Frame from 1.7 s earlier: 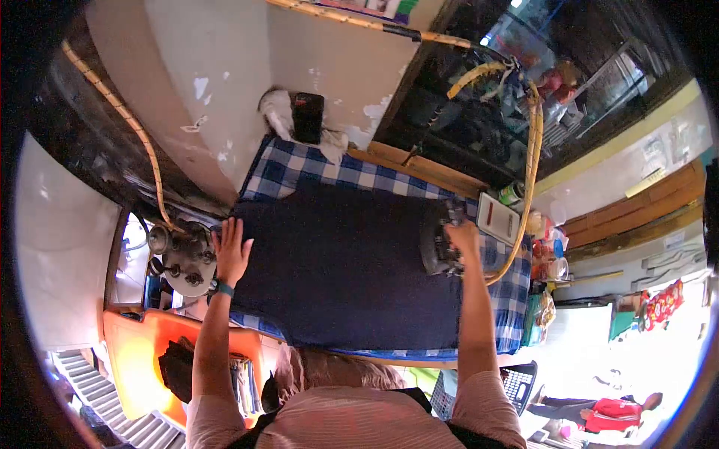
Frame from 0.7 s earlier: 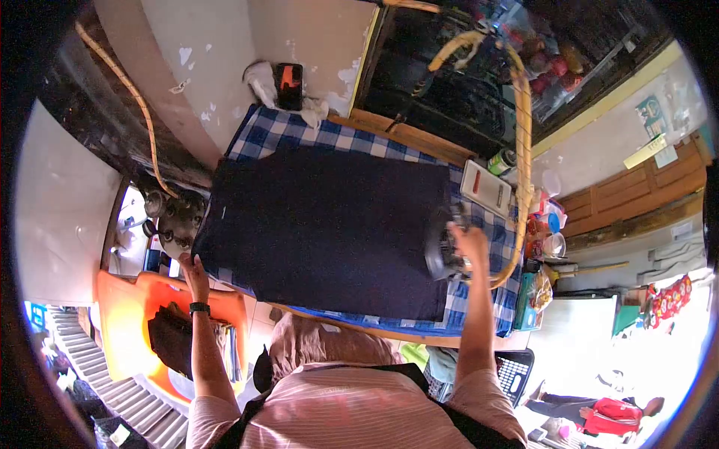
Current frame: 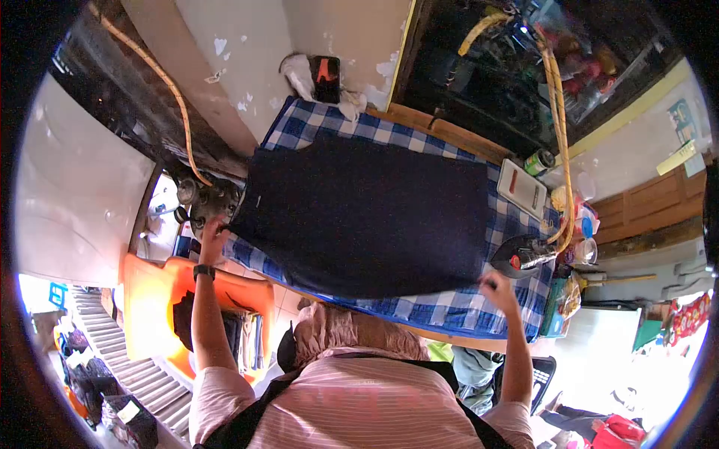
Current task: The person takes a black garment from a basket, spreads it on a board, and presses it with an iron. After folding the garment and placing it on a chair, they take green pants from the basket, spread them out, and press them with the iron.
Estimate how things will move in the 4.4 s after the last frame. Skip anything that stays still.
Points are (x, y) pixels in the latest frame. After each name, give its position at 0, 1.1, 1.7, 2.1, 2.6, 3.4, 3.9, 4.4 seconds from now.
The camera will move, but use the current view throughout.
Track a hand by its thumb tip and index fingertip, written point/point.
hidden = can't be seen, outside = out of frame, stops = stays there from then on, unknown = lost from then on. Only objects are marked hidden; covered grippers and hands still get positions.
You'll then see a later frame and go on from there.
black sleeveless shirt: (362, 219) (373, 199) (380, 206) (379, 218) (373, 219) (356, 217) (323, 217) (356, 215)
steam iron with hose: (520, 256) (520, 256) (520, 256) (520, 256) (520, 256) (505, 233) (325, 195) (460, 223)
left hand: (226, 227)/(225, 219) (271, 211)/(268, 189) (329, 142)/(325, 126) (304, 174)/(306, 164) (285, 194)/(288, 191) (245, 166)/(247, 166) (245, 165)/(239, 164) (238, 185)/(230, 175)
right hand: (477, 287)/(480, 279) (466, 236)/(472, 221) (473, 166)/(471, 151) (492, 203)/(492, 197) (509, 252)/(512, 224) (509, 226)/(515, 227) (325, 194)/(339, 184) (466, 212)/(472, 221)

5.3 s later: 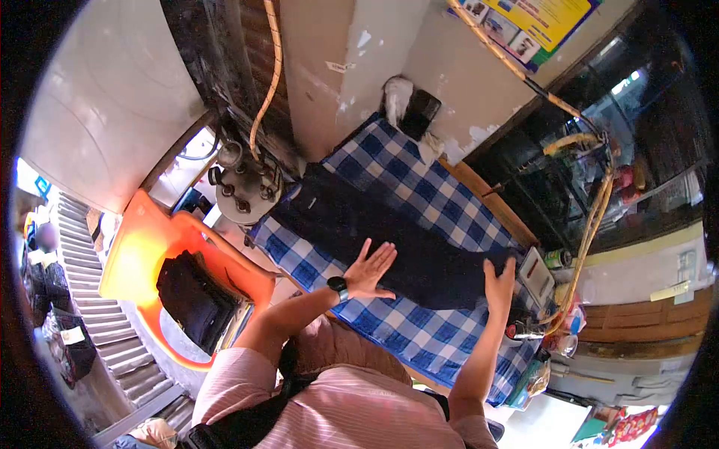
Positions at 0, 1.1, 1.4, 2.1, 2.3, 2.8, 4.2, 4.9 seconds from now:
black sleeveless shirt: (399, 249) (426, 302) (426, 302) (425, 283) (426, 276) (426, 302) (423, 318) (423, 316)
steam iron with hose: (522, 330) (522, 330) (517, 336) (426, 320) (408, 295) (497, 331) (512, 347) (468, 303)
left hand: (395, 293)/(394, 248) (399, 314)/(401, 307) (381, 295)/(374, 289) (417, 245)/(406, 242) (408, 226)/(399, 229) (403, 264)/(407, 243) (400, 256)/(394, 255) (396, 254)/(395, 254)
right hand: (487, 261)/(504, 254) (515, 333)/(537, 314) (520, 335)/(525, 316) (427, 328)/(438, 301) (408, 298)/(421, 281) (504, 321)/(504, 328) (518, 352)/(526, 331) (477, 292)/(482, 297)

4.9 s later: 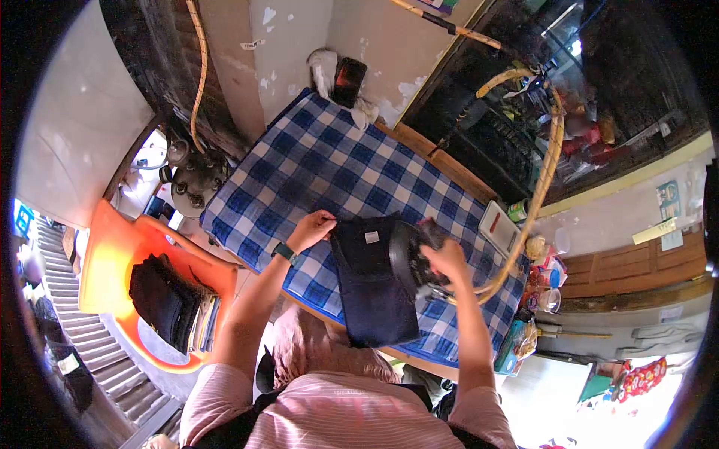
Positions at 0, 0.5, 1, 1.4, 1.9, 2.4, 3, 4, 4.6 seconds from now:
black sleeveless shirt: (373, 281) (372, 291) (371, 272) (377, 293) (377, 299) (375, 301) (163, 387) (150, 306) hidden
steam iron with hose: (416, 259) (365, 245) (350, 298) (419, 305) (398, 321) (467, 302) stops
left hand: (334, 218)/(334, 220) (331, 213)/(330, 209) (314, 295)/(312, 295) (355, 336)/(343, 334) (351, 351)/(340, 339) (356, 337)/(350, 331) (187, 356)/(190, 357) (168, 329)/(175, 334) (262, 331)/(270, 327)
right hand: (424, 247)/(433, 252) (361, 240)/(379, 224) (355, 306)/(366, 284) (421, 305)/(433, 287) (409, 326)/(419, 311) (415, 310)/(426, 307) (207, 304)/(205, 281) (265, 337)/(266, 335) (412, 387)/(418, 384)

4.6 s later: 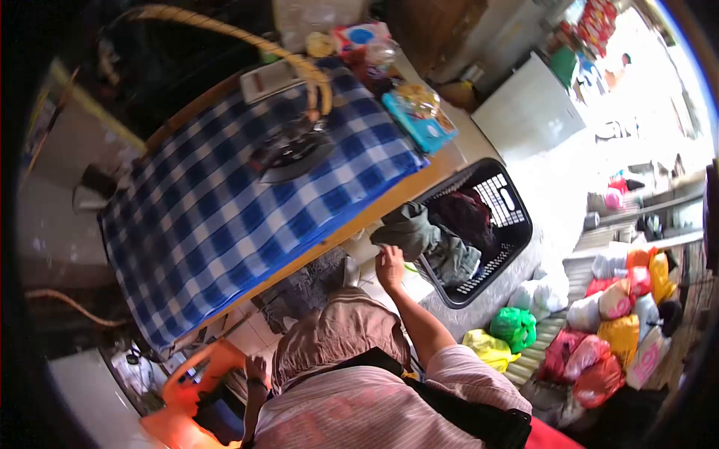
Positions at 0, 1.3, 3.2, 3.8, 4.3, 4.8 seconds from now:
green pants: (427, 239) (353, 232) (122, 180) (209, 248) (204, 245) (188, 224)
left hand: (250, 355)/(253, 345) (330, 208)/(311, 185) (54, 205)/(50, 198) (163, 304)/(157, 308) (151, 285)/(127, 257) (123, 245)/(127, 248)
right hand: (381, 251)/(382, 244) (541, 203)/(524, 192) (278, 150)/(281, 112) (242, 143)/(235, 120) (280, 270)/(266, 227) (265, 180)/(264, 139)

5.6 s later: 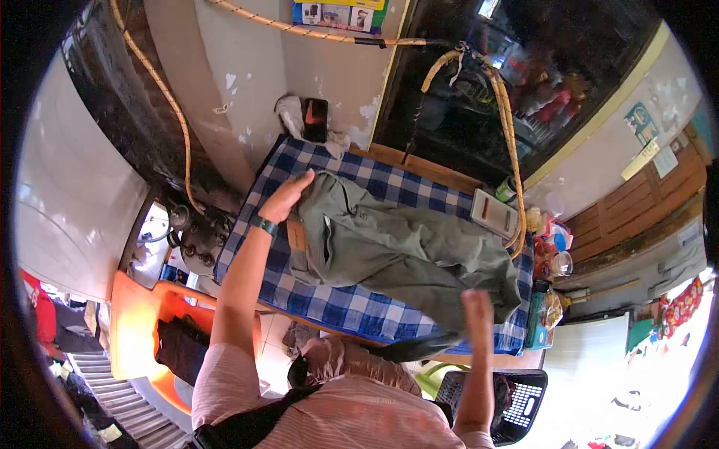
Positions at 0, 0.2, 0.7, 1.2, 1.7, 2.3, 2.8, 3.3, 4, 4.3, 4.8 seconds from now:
green pants: (393, 249) (392, 245) (395, 218) (400, 158) (355, 257) (344, 253) (336, 263) (366, 247) (339, 272) (382, 231) (352, 264)
left hand: (312, 168)/(320, 180) (315, 154)/(326, 166) (321, 115)/(307, 139) (242, 56)/(239, 67) (253, 260)/(245, 262) (255, 238)/(248, 238) (244, 250)/(237, 252) (205, 190)/(200, 181) (247, 228)/(239, 231) (222, 129)/(228, 133) (234, 248)/(223, 244)
right hand: (462, 296)/(464, 298) (511, 272)/(521, 274) (506, 295)/(523, 287) (564, 253)/(579, 240) (516, 329)/(518, 316) (524, 308)/(530, 313) (522, 328)/(522, 334) (578, 293)/(574, 287) (519, 325)/(517, 328) (579, 303)/(570, 298) (513, 330)/(516, 335)

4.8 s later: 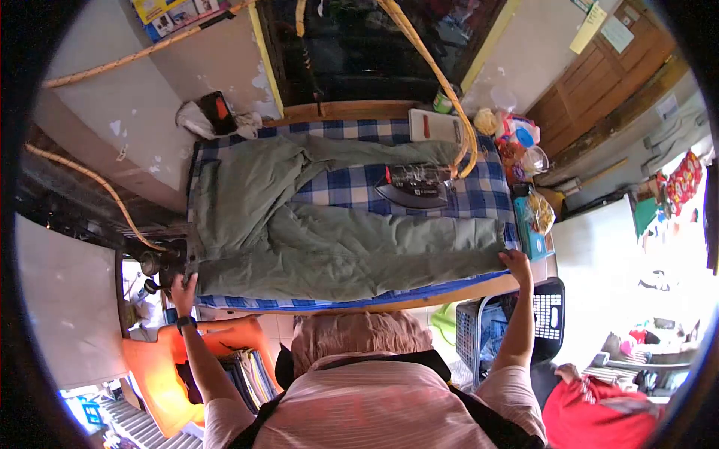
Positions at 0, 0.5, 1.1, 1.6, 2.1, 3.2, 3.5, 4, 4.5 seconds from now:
green pants: (309, 236) (322, 244) (321, 226) (291, 231) (338, 218) (300, 242) (311, 246) (315, 261) (307, 251)
left hand: (191, 270)/(183, 270) (208, 262)/(194, 258) (369, 256)/(370, 232) (300, 277)/(279, 264) (222, 241)/(203, 234) (177, 203)/(180, 208) (150, 224)/(156, 226) (189, 240)/(187, 246) (177, 212)/(190, 216)
right hand: (502, 248)/(508, 252) (500, 244)/(506, 247) (501, 208)/(508, 205) (410, 152)/(416, 140) (509, 153)/(510, 151) (492, 236)/(496, 243) (561, 197)/(548, 194) (509, 258)/(506, 248) (503, 234)/(493, 238)

